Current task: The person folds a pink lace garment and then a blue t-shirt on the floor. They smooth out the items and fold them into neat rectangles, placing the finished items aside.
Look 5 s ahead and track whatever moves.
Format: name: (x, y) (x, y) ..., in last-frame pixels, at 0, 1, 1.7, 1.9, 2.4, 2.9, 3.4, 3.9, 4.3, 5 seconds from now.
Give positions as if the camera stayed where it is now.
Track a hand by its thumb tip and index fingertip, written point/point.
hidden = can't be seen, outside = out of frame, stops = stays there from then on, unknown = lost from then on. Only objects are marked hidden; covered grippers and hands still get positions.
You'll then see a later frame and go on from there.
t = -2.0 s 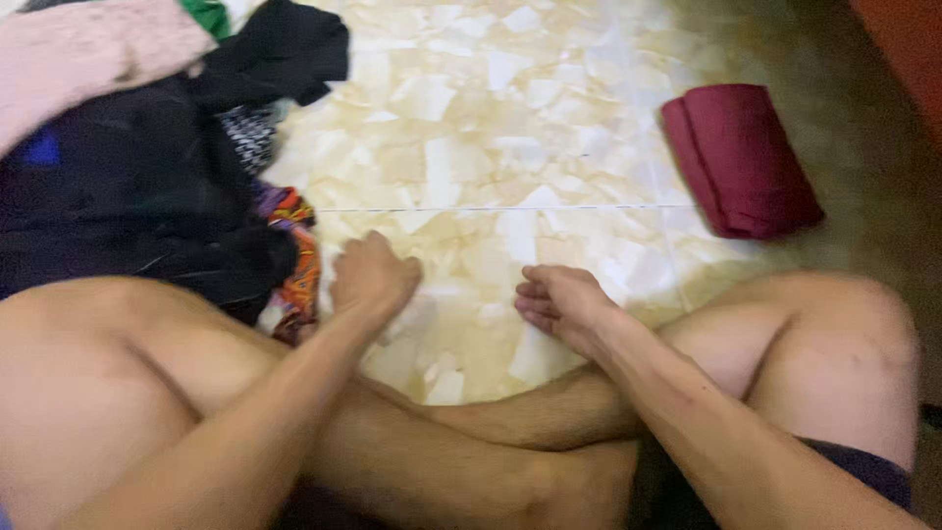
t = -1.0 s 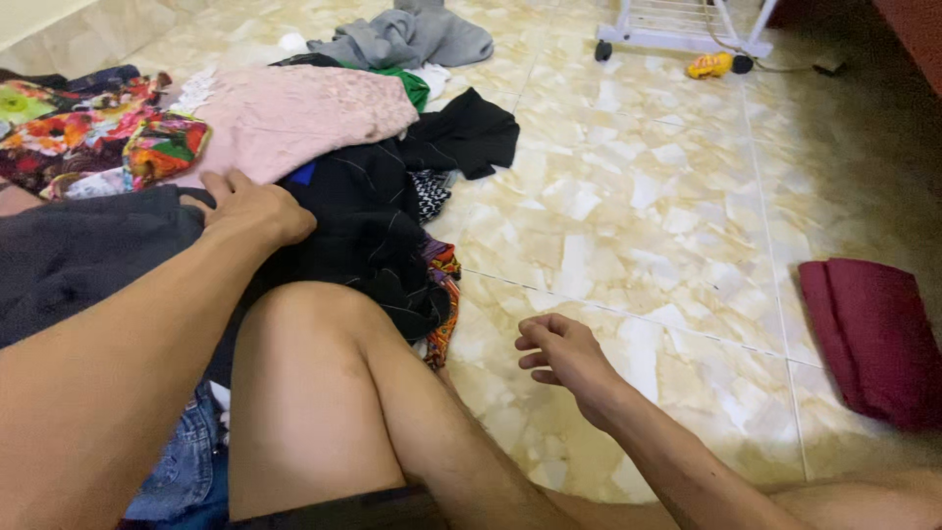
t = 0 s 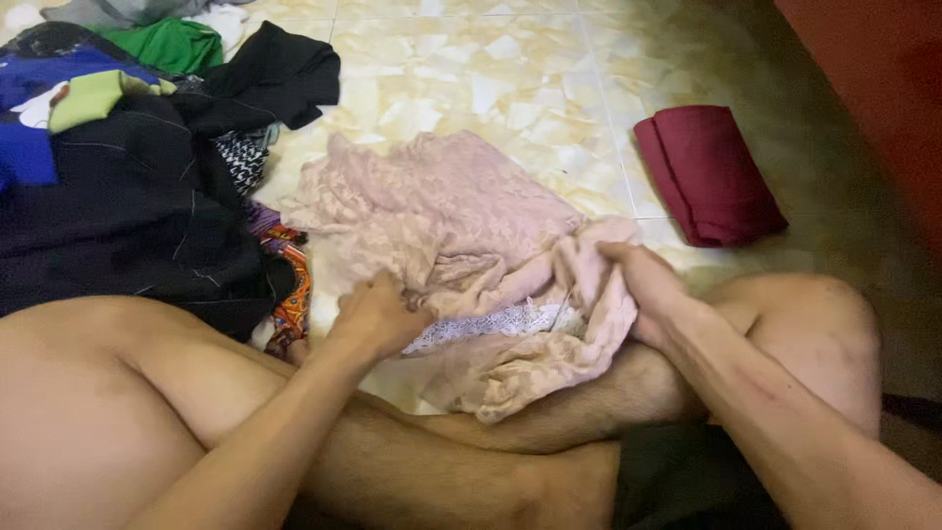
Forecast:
pink lace garment: (471, 265) (491, 291) (474, 319) (517, 282) (501, 275) (509, 277) (499, 266) (489, 262) (491, 229) (474, 284)
left hand: (433, 317)/(392, 293) (438, 288)/(452, 283) (475, 323)/(446, 315) (450, 275)/(452, 284) (453, 313)/(436, 302) (408, 251)/(453, 289) (393, 245)/(394, 220) (368, 274)/(350, 253) (305, 183)/(315, 169) (341, 189)/(357, 201)
right hand: (598, 254)/(593, 266) (599, 331)/(601, 263) (578, 282)/(568, 285) (623, 224)/(598, 235) (591, 277)/(579, 283) (595, 256)/(588, 238) (652, 225)/(662, 220) (634, 264)/(654, 209) (709, 147)/(701, 136) (652, 201)/(641, 214)

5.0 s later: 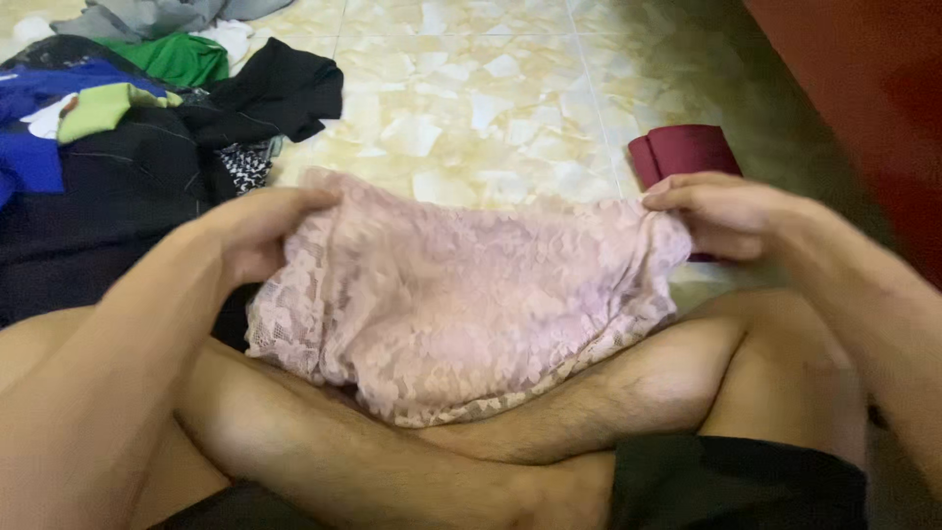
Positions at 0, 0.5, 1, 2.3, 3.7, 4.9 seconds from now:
pink lace garment: (471, 294) (462, 303) (479, 244) (469, 208) (479, 250) (472, 292)
left hand: (344, 202)/(359, 213) (331, 213)/(307, 231) (288, 165)/(298, 124) (287, 73)/(228, 70) (369, 288)/(290, 251) (358, 244)/(331, 245)
right hand: (646, 215)/(635, 228) (633, 264)/(633, 243) (730, 201)/(727, 147) (698, 69)/(720, 84) (614, 233)/(645, 265) (621, 268)/(630, 269)

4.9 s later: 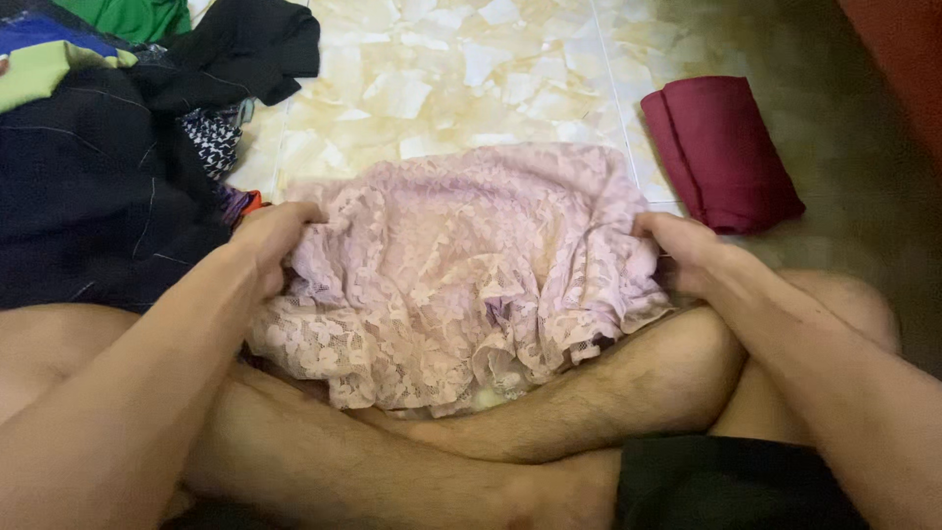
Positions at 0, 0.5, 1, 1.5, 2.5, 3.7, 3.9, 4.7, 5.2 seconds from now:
pink lace garment: (464, 272) (464, 265) (463, 248) (470, 250) (486, 231) (515, 240) (511, 266) (508, 207) (519, 185)
left hand: (334, 226)/(306, 227) (325, 182)/(314, 198) (260, 133)/(273, 138) (264, 97)/(292, 100) (243, 126)/(277, 131) (513, 144)/(482, 149) (540, 140)/(511, 157) (485, 128)/(471, 140) (383, 41)/(389, 44)
right hand: (627, 241)/(636, 241) (618, 170)/(632, 188) (642, 135)/(638, 150) (718, 129)/(678, 98) (753, 134)/(726, 121) (548, 170)/(554, 162) (544, 167)/(562, 172) (472, 237)/(511, 151) (565, 210)/(588, 177)

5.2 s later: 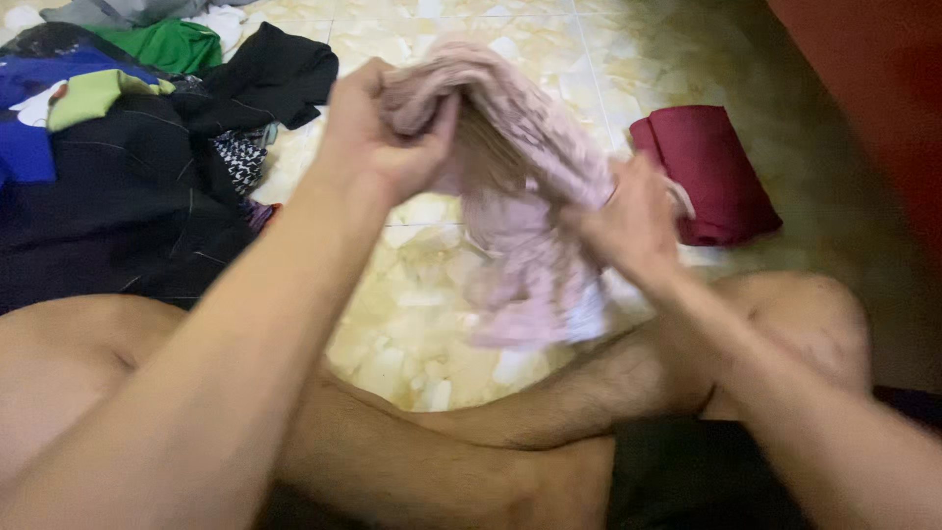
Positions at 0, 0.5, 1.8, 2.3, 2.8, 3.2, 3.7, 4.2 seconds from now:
pink lace garment: (523, 199) (509, 218) (486, 254) (476, 256) (494, 279) (487, 277) (490, 274) (488, 266)
left hand: (408, 76)/(413, 79) (384, 221)/(390, 227) (499, 342)/(503, 327) (484, 338)/(475, 303) (436, 315)/(437, 280) (473, 310)/(428, 269) (401, 197)/(394, 214) (394, 256)/(381, 258)
right hand: (563, 221)/(583, 193) (551, 303)/(574, 265) (533, 282)/(533, 284) (484, 279)/(500, 275) (546, 305)/(557, 315) (560, 258)/(574, 256) (560, 284)/(563, 315) (555, 274)/(571, 290)

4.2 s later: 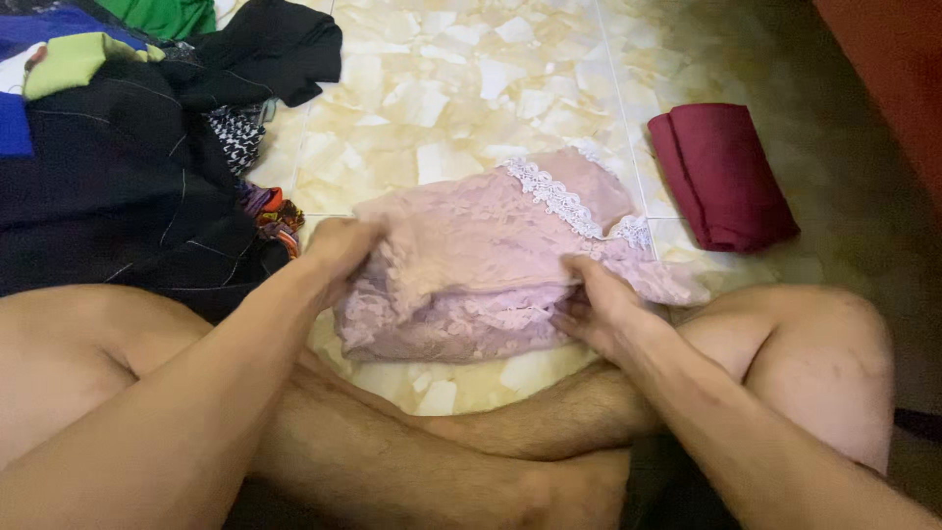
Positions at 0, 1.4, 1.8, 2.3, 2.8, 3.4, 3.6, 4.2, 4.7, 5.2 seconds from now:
pink lace garment: (493, 258) (481, 264) (483, 271) (479, 267) (488, 270) (472, 302) (501, 297) (512, 281) (505, 276) (494, 274)
left hand: (396, 244)/(381, 246) (342, 303)/(331, 270) (382, 331)/(379, 314) (403, 282)/(340, 279) (426, 286)/(395, 277) (459, 255)/(420, 232) (527, 254)/(488, 228) (526, 340)/(520, 266) (517, 323)/(515, 255) (511, 319)/(471, 261)
right hand: (563, 269)/(577, 285) (559, 292)/(557, 311) (503, 343)/(526, 358) (528, 338)/(509, 315) (514, 310)/(518, 287) (458, 248)/(413, 296) (543, 194)/(485, 250) (557, 266)/(572, 226) (488, 281)/(503, 238) (545, 331)/(501, 297)

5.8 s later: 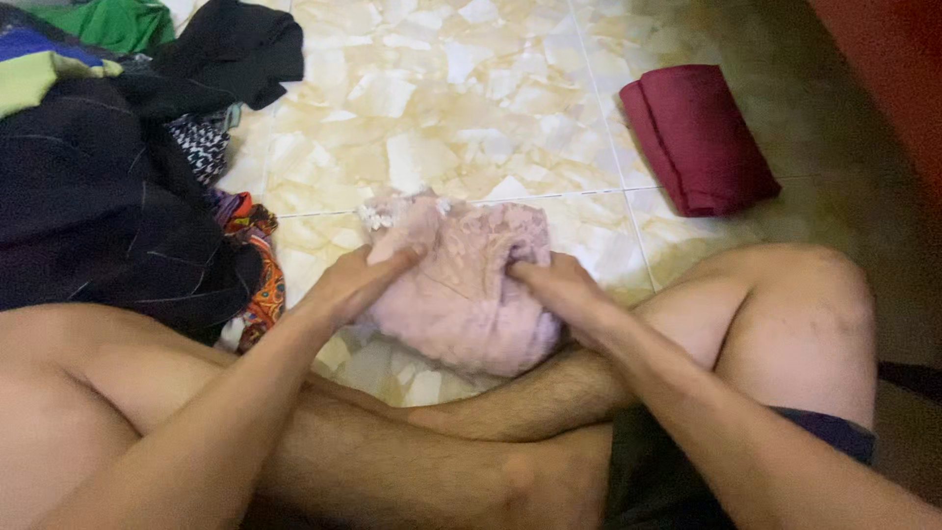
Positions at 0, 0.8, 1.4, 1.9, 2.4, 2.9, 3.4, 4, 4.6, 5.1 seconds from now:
pink lace garment: (464, 284) (449, 296) (446, 291) (455, 287) (491, 264) (511, 223) (520, 216) stops
folded maroon garment: (696, 140) (696, 140) (696, 140) (696, 140) (696, 140) (696, 140) (696, 129) (678, 126) (660, 119) (663, 81)
left hand: (422, 254)/(384, 265) (422, 262)/(399, 251) (427, 253)/(403, 247) (443, 226)/(458, 228) (431, 181)/(381, 153) (523, 280)/(474, 238) (537, 317)/(510, 232) (526, 312)/(510, 230) (527, 319)/(512, 224) (525, 314)/(517, 219)
right hand: (498, 277)/(522, 275) (519, 276)/(530, 279) (519, 235)/(551, 226) (487, 299)/(481, 293) (507, 236)/(532, 237) (613, 233)/(633, 213) (661, 201)/(720, 179) (634, 191)/(664, 188) (644, 160)/(634, 172) (634, 115)/(629, 119)

